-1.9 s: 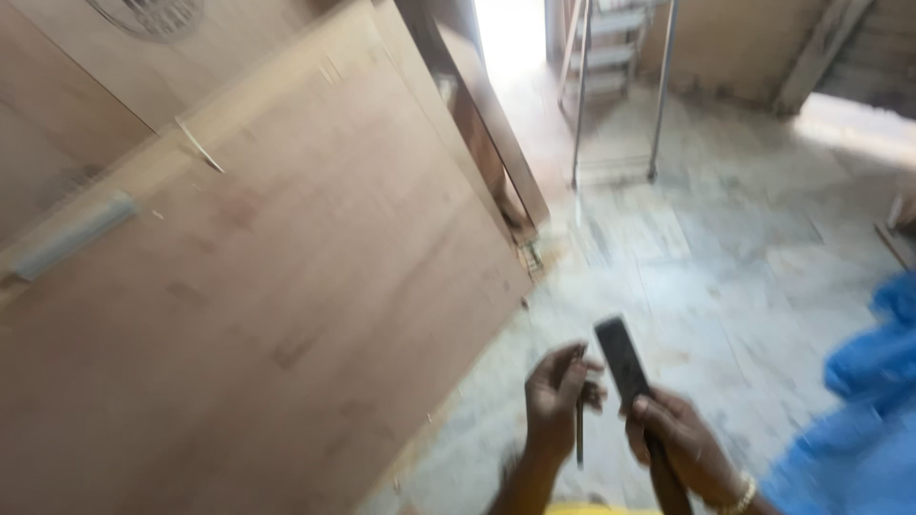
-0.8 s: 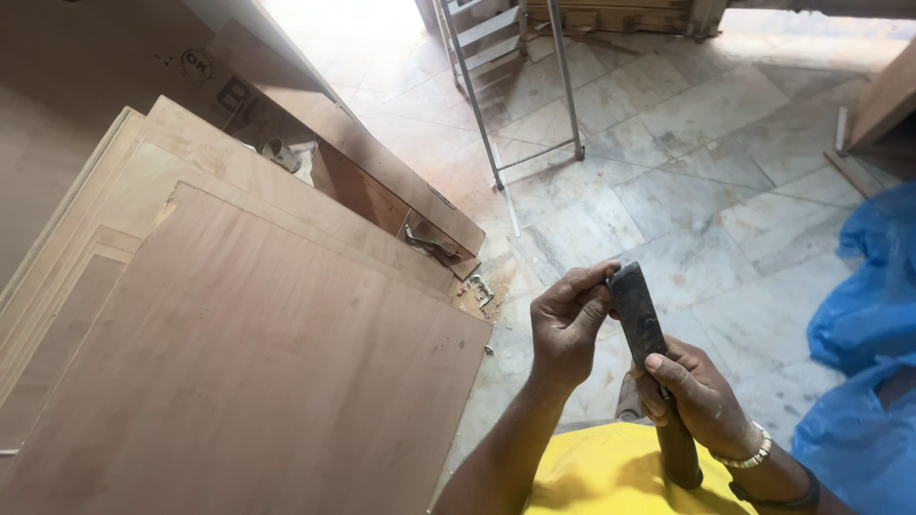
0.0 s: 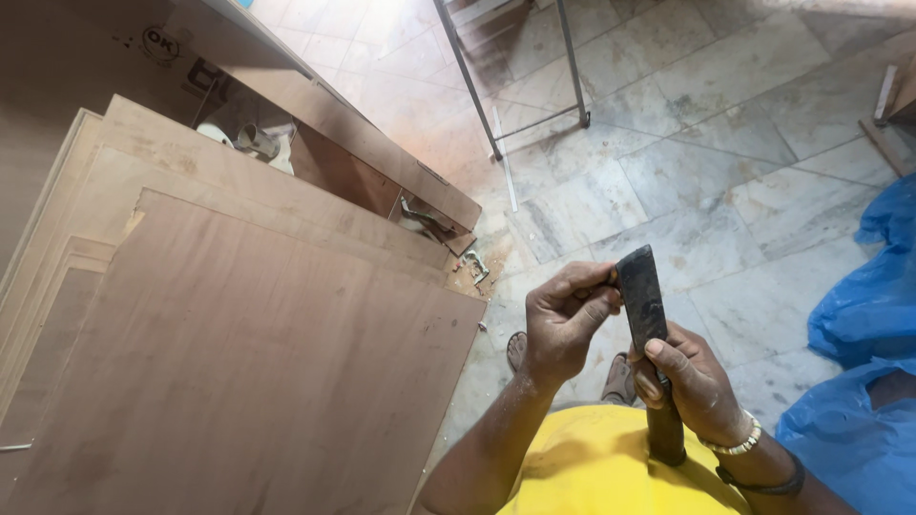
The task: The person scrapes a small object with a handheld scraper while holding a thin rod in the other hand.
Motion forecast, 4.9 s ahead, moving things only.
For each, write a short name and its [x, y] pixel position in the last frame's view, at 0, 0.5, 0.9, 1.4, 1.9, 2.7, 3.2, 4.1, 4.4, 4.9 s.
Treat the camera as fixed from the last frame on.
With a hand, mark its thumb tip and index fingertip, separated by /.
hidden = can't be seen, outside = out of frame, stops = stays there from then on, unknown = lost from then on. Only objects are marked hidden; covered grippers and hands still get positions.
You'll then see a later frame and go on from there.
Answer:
thin dark rod-like pencil: [587, 292] [595, 280] [595, 287] [601, 288] [596, 283] [596, 290] [599, 277] [589, 294] [591, 300] [599, 318]
left hand: [610, 295]/[611, 270] [618, 283]/[620, 256] [618, 289]/[621, 261] [624, 289]/[626, 263] [618, 283]/[624, 261] [615, 276]/[632, 270] [608, 272]/[625, 258] [618, 283]/[616, 267] [621, 287]/[616, 269] [632, 304]/[629, 294]

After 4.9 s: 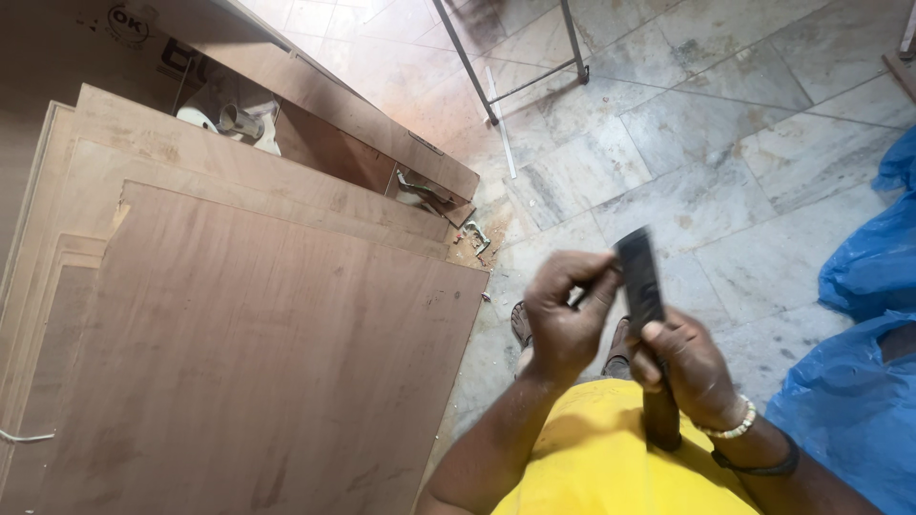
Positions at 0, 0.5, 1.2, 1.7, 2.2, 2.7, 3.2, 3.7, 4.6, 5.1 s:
wide chisel with dark wooden handle: [651, 338] [638, 337] [639, 332] [639, 336] [636, 339] [635, 343] [635, 345] [645, 343] [631, 346] [645, 344]
thin dark rod-like pencil: [585, 292] [570, 276] [568, 269] [571, 272] [569, 278] [575, 275] [575, 283] [577, 292] [562, 284] [573, 299]
left hand: [619, 276]/[616, 266] [585, 265]/[591, 246] [588, 256]/[588, 238] [594, 259]/[596, 242] [593, 262]/[595, 247] [581, 264]/[589, 247] [583, 271]/[590, 255] [593, 276]/[599, 261] [585, 272]/[576, 259] [598, 282]/[595, 270]
right hand: [657, 323]/[638, 338] [639, 325]/[621, 342] [640, 319]/[622, 336] [641, 321]/[623, 337] [639, 326]/[622, 343] [637, 329]/[620, 345] [637, 331]/[620, 348] [645, 328]/[627, 345] [632, 332]/[619, 351] [648, 326]/[630, 341]

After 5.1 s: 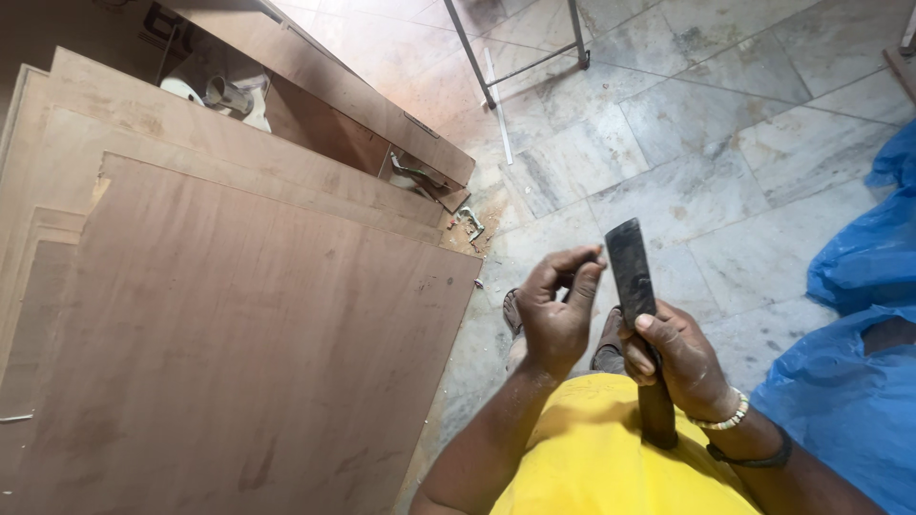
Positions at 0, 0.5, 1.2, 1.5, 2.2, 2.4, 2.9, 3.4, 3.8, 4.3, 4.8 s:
wide chisel with dark wooden handle: [643, 333] [632, 338] [656, 326] [656, 325] [653, 324] [652, 323] [656, 323] [654, 322] [743, 328] outside hidden
thin dark rod-like pencil: [572, 286] [568, 276] [579, 269] [581, 274] [580, 298] [577, 293] [571, 309] [574, 315] [598, 318] [610, 309] [692, 277]
left hand: [598, 270]/[596, 257] [587, 262]/[587, 246] [577, 264]/[580, 239] [584, 268]/[581, 246] [576, 271]/[586, 242] [578, 271]/[584, 245] [560, 265]/[580, 275] [550, 258]/[578, 259] [594, 267]/[608, 264] [639, 254]/[657, 264] [740, 241]/[754, 239]
right hand: [646, 315]/[627, 330] [634, 324]/[615, 340] [661, 309]/[641, 328] [662, 307]/[641, 325] [657, 302]/[637, 319] [657, 301]/[637, 319] [661, 303]/[641, 321] [661, 302]/[642, 320] [769, 307]/[725, 296] outside unknown

